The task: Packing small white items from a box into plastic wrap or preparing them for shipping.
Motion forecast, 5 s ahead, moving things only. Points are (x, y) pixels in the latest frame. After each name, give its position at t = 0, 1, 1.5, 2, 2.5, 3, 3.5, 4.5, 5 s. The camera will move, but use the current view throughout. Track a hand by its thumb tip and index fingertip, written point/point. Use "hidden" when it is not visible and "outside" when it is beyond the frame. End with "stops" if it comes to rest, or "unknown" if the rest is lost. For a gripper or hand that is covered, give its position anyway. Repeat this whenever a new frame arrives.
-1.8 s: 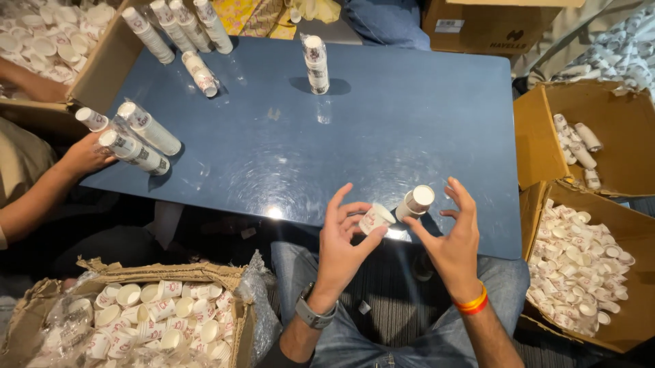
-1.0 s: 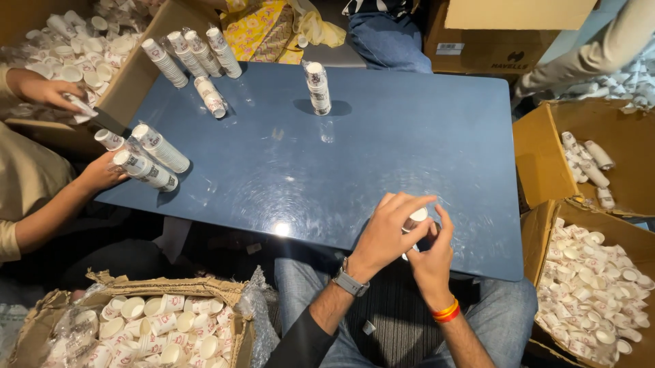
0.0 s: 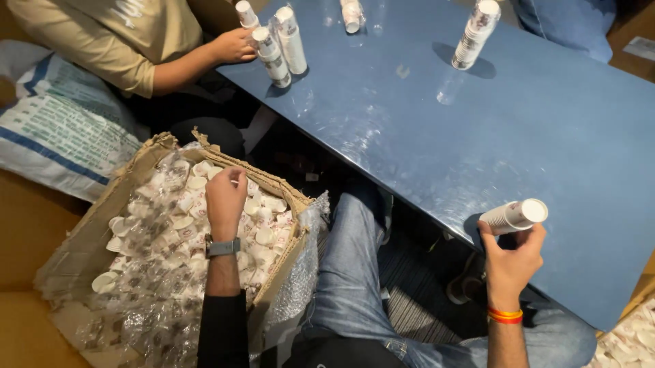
clear plastic sleeve: hidden hidden hidden (130, 219) (435, 269) (493, 299) (480, 342) (575, 248) (544, 200)
white paper cup with red print: (235, 181) (407, 265) (531, 210) (545, 215) (545, 215) (545, 215) (545, 215) hidden hidden
left hand: (247, 172)/(245, 169) (392, 257)/(408, 268) (209, 195)/(204, 184) (140, 221)/(136, 216) (432, 253)/(444, 237) (474, 264)/(484, 234) (485, 297)/(490, 289) (543, 205)/(537, 187) (529, 205)/(525, 191)
right hand: (482, 222)/(522, 219) (408, 283)/(417, 269) (526, 216)/(546, 209) (529, 234)/(563, 229) (438, 296)/(471, 277) (504, 298)/(523, 277) (499, 304)/(495, 268) (569, 252)/(564, 226) (575, 240)/(594, 248)

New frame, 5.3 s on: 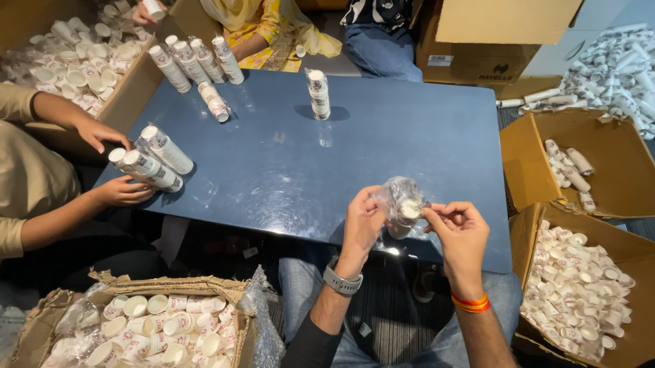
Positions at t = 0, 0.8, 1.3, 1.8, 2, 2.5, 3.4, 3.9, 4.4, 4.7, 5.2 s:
tall stack of white paper cups: (404, 218) (404, 218) (404, 218) (410, 221) (409, 223) (429, 249) (398, 250) (398, 260) (392, 252) (414, 258) (396, 265)
clear plastic sleeve: (403, 202) (419, 205) (430, 208) (435, 218) (426, 220) (446, 262) (399, 267) (401, 267) (395, 261) (421, 269) (397, 271)
left hand: (388, 203)/(387, 193) (395, 208)/(395, 208) (386, 215)/(391, 217) (395, 224)/(397, 214) (392, 226)/(394, 219) (391, 234)/(393, 229) (414, 267)/(407, 212) (412, 279)/(418, 222) (409, 259)/(400, 196) (420, 268)/(424, 240) (384, 220)/(410, 223)
right hand: (430, 211)/(441, 210) (426, 216)/(431, 214) (425, 222)/(428, 220) (425, 231)/(425, 222) (419, 235)/(418, 225) (418, 242)/(420, 225) (418, 245)/(424, 241) (401, 281)/(394, 240) (417, 263)/(411, 244) (418, 249)/(414, 234) (408, 252)/(403, 232)

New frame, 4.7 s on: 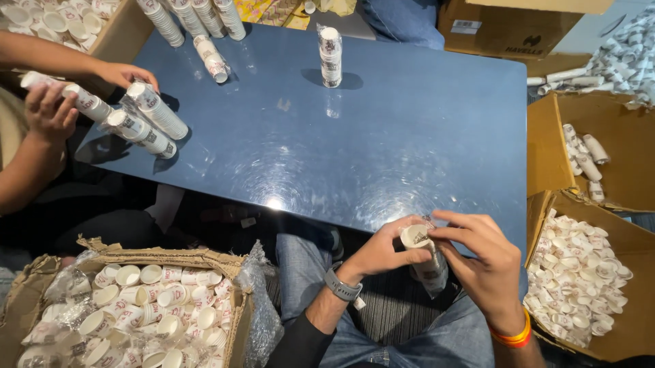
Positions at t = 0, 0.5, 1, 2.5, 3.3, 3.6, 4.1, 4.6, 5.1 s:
tall stack of white paper cups: (423, 252) (400, 256) (392, 262) (341, 127) (306, 77) stops
clear plastic sleeve: (427, 262) (399, 259) (390, 266) (341, 127) (305, 75) stops
left hand: (428, 263)/(433, 233) (392, 209)/(419, 212) (376, 207)/(414, 198) (352, 152)/(338, 135) (319, 114)/(282, 85) (302, 121)/(288, 102) (162, 241)/(160, 233) (141, 310)/(143, 306) (125, 305)/(117, 298)
right hand: (429, 246)/(427, 230) (416, 246)/(414, 225) (400, 252)/(400, 225) (388, 208)/(406, 181) (343, 293)/(345, 235) outside outside outside/(322, 362) outside/(332, 364)

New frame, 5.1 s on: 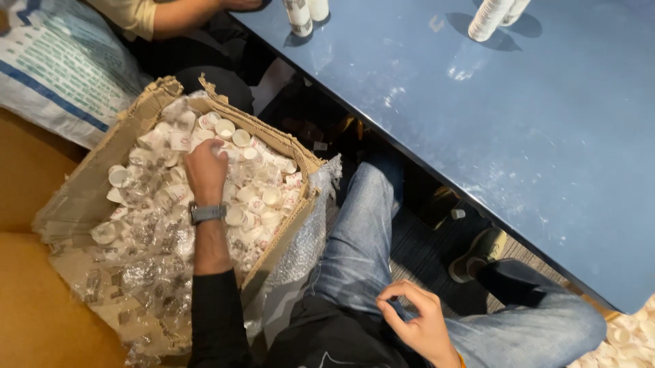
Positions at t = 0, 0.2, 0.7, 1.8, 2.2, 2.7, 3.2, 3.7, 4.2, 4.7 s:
short stack of white paper cups: (205, 143) (201, 129) (529, 198) (542, 161) (550, 174) (539, 158) (532, 173) (540, 157) (544, 171) (541, 164)
left hand: (224, 154)/(220, 145) (205, 137)/(187, 121) (487, 207)/(504, 178) (521, 186)/(525, 154) (515, 195)/(536, 163) (521, 177)/(524, 146) (505, 191)/(527, 164) (521, 181)/(532, 148) (517, 192)/(531, 154) (518, 188)/(530, 159)
right hand: (380, 302)/(383, 296) (390, 298)/(394, 294) (491, 236)/(539, 210) (534, 209)/(557, 205) (523, 186)/(549, 176) (527, 202)/(553, 196) (515, 181)/(534, 171) (542, 206)/(566, 200) (546, 195)/(577, 186) (561, 204)/(593, 197)

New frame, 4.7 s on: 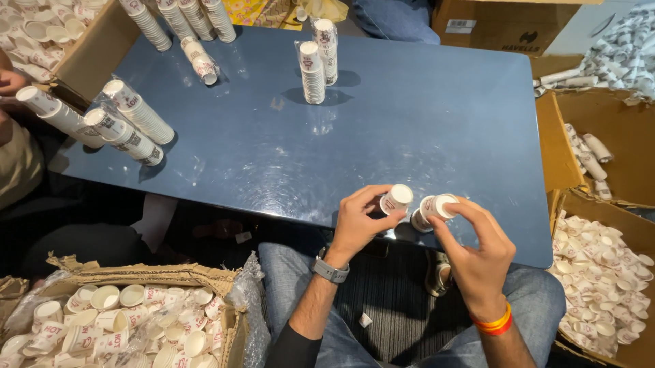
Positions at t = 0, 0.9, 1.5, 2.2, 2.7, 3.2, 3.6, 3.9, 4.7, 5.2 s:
short stack of white paper cups: (396, 199) (425, 218) (428, 217) (424, 221) (416, 223) (430, 215) stops
white paper cup with red print: hidden hidden hidden hidden (148, 294) (202, 303) (412, 280) (447, 228) (436, 206) (435, 208)
white paper cup with red print: hidden hidden hidden hidden hidden hidden (399, 291) (387, 282) (384, 282) (419, 269)
left hand: (402, 216)/(396, 188) (428, 231)/(421, 204) (132, 287)/(117, 278) unknown
right hand: (432, 219)/(446, 203) (418, 230)/(449, 199) (413, 226)/(437, 201) (409, 232)/(430, 205) (402, 232)/(423, 206) (405, 238)/(432, 208) (407, 301)/(411, 277) (434, 242)/(456, 217) (431, 214)/(438, 190) (412, 289)/(419, 264)

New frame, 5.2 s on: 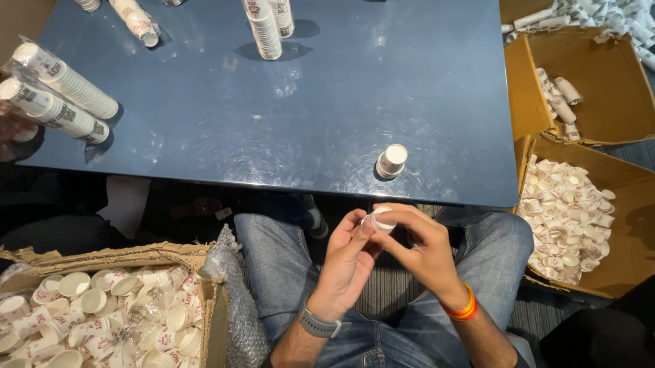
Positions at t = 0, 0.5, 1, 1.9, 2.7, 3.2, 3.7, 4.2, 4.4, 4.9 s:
white paper cup with red print: (380, 220) (395, 159) (391, 162) (393, 162) (396, 163) (396, 163) hidden hidden hidden hidden
white paper cup with red print: hidden hidden hidden hidden (199, 273) (375, 225) (407, 158) (400, 156) (400, 156) hidden
white paper cup with red print: hidden hidden hidden hidden (181, 291) (350, 242) (347, 254) (357, 240) (361, 236) (390, 156)
left hand: (365, 223)/(367, 214) (147, 288)/(139, 280) (141, 304)/(132, 301) (111, 303)/(104, 301) (177, 286)/(165, 273) (356, 236)/(352, 219) (346, 254)/(354, 240) (353, 239)/(359, 228) (361, 236)/(359, 223) (148, 313)/(142, 306)
right hand: (374, 241)/(379, 215) (382, 171)/(396, 157) (379, 178)/(407, 151) (385, 173)/(407, 154) (373, 243)/(381, 221) (373, 241)/(382, 218) (397, 165)/(414, 153) (389, 217)/(402, 193) (365, 253)/(370, 226) (380, 169)/(392, 152)

